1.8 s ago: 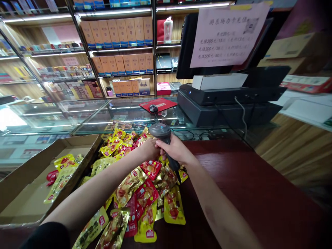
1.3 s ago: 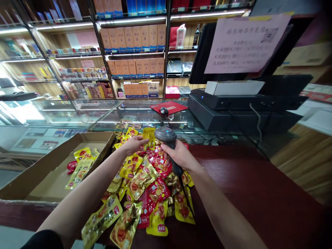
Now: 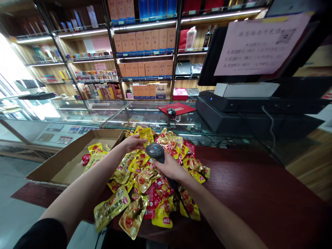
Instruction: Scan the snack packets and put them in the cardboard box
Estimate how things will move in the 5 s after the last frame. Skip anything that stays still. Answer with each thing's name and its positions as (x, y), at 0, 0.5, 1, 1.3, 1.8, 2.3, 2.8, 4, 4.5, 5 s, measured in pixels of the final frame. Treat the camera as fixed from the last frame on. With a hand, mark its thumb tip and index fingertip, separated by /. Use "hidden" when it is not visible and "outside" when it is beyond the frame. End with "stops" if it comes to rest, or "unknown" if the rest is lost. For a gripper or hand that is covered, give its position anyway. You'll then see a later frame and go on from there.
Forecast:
black handheld barcode scanner: (158, 156) (158, 157) (156, 156) (137, 151) (109, 153) (128, 157) (143, 161) (157, 150) stops
small yellow snack packet: (146, 136) (146, 136) (136, 136) (109, 135) (98, 159) stops
large pale gold snack packet: (112, 207) (112, 207) (112, 207) (112, 207) (112, 207) (112, 207) (114, 175) (147, 132) stops
left hand: (149, 141)/(147, 139) (148, 140)/(147, 138) (136, 141)/(136, 139) (107, 140)/(109, 137) (85, 144)/(90, 140) (115, 196)/(117, 187) (123, 195)/(128, 186) (148, 134)/(148, 131) stops
right hand: (152, 162)/(154, 157) (153, 161)/(154, 158) (150, 160)/(152, 158) (129, 157)/(133, 154) (100, 160)/(105, 156) (121, 165)/(126, 160) (137, 168)/(139, 164) (150, 152)/(152, 149) stops

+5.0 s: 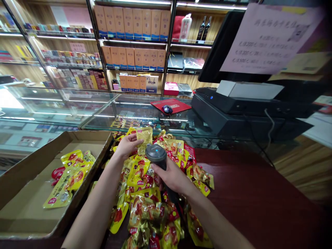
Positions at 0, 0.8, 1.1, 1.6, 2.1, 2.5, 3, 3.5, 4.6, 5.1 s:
black handheld barcode scanner: (159, 160) (153, 162) (92, 192) (64, 214) (175, 209) (184, 219) (170, 206) (168, 201) (154, 203) (154, 201)
large pale gold snack packet: (144, 138) (133, 137) (70, 153) (48, 195) stops
shiny gold snack packet: (145, 191) (145, 191) (145, 191) (145, 191) (145, 191) (151, 198) (146, 184) (142, 153) (146, 159) (146, 163)
left hand: (145, 141)/(145, 135) (130, 143)/(131, 135) (49, 170)/(60, 153) (37, 184)/(55, 161) (153, 201)/(153, 183) (153, 233)/(158, 209) (152, 204)/(152, 191) (143, 164)/(139, 163) (149, 167)/(140, 161) (149, 168)/(142, 162)
right hand: (151, 165)/(152, 159) (142, 169)/(146, 166) (68, 209)/(87, 193) (24, 239)/(56, 212) (161, 218)/(163, 208) (172, 227)/(172, 217) (160, 216)/(161, 200) (156, 207)/(161, 198) (143, 207)/(149, 201) (142, 207)/(149, 198)

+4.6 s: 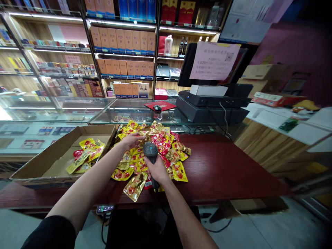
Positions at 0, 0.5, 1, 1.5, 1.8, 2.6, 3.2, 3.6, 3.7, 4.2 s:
black handheld barcode scanner: (151, 156) (151, 156) (151, 154) (116, 140) (99, 143) (171, 139) (170, 143) (163, 141) (162, 141) (153, 129)
shiny gold snack packet: (144, 140) (145, 143) (141, 142) (106, 151) (78, 159) (69, 165) stops
red snack packet: hidden hidden hidden hidden hidden (158, 141) (157, 140) (149, 138) (148, 136) (142, 130)
right hand: (145, 157)/(148, 157) (144, 158)/(148, 157) (145, 155)/(147, 154) (109, 136)/(108, 136) (89, 140)/(90, 139) (165, 137)/(163, 135) (166, 139)/(163, 138) (157, 140)/(156, 139) (156, 139)/(156, 139) (148, 130)/(149, 134)

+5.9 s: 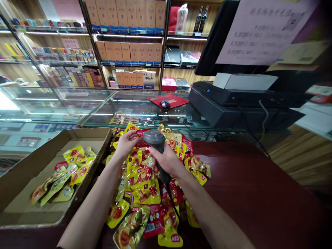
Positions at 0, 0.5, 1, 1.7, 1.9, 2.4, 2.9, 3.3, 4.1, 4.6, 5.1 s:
black handheld barcode scanner: (157, 146) (152, 141) (76, 143) (155, 138) (175, 138) (184, 141) (183, 139) (176, 142) (163, 147) stops
red snack packet: (143, 136) (139, 140) (119, 143) (88, 147) stops
crinkled gold snack packet: hidden hidden hidden hidden hidden (163, 136) (161, 137) (150, 135) stops
left hand: (142, 138)/(140, 133) (133, 135)/(132, 130) unknown
right hand: (149, 148)/(150, 150) (144, 136)/(143, 135) (61, 137)/(65, 141) (147, 133)/(146, 133) (168, 133)/(166, 134) (177, 135)/(176, 136) (179, 132)/(175, 131) (171, 138)/(166, 134) (155, 148)/(157, 154) stops

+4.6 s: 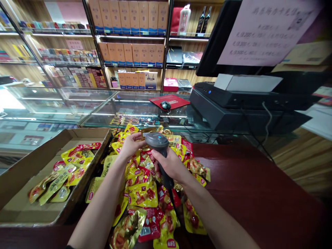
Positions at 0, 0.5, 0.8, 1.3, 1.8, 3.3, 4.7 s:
black handheld barcode scanner: (160, 149) (160, 149) (162, 147) (168, 147) (160, 144) (169, 141) (167, 145)
crinkled gold snack packet: (147, 136) (149, 136) (149, 136) (152, 141) (144, 136) (53, 165) (53, 165)
red snack packet: hidden hidden hidden hidden hidden (155, 143) (141, 130)
left hand: (150, 141)/(149, 136) (150, 142)/(151, 136) (151, 142)/(151, 138) (150, 139)/(147, 135) (140, 134)/(140, 129) (151, 142)/(149, 136) (148, 137)/(146, 134)
right hand: (152, 150)/(154, 156) (152, 151)/(155, 158) (154, 148)/(154, 149) (162, 142)/(160, 141) (153, 137)/(153, 137) (161, 136)/(161, 139) (160, 144)/(158, 149)

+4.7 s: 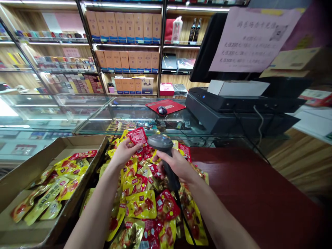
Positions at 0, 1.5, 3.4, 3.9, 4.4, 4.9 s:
black handheld barcode scanner: (164, 151) (148, 164) (159, 152) (170, 154) (178, 155) (170, 153)
red snack packet: (137, 137) (135, 141) (60, 179) stops
yellow snack packet with red print: hidden hidden (143, 173) (143, 173) (164, 161) (160, 157)
left hand: (144, 144)/(142, 140) (137, 144)/(136, 147) (131, 151)/(132, 146) (161, 157)/(157, 164) (160, 156)/(157, 161) (159, 155)/(157, 150)
right hand: (157, 151)/(154, 156) (140, 168)/(141, 170) (154, 146)/(152, 150) unknown

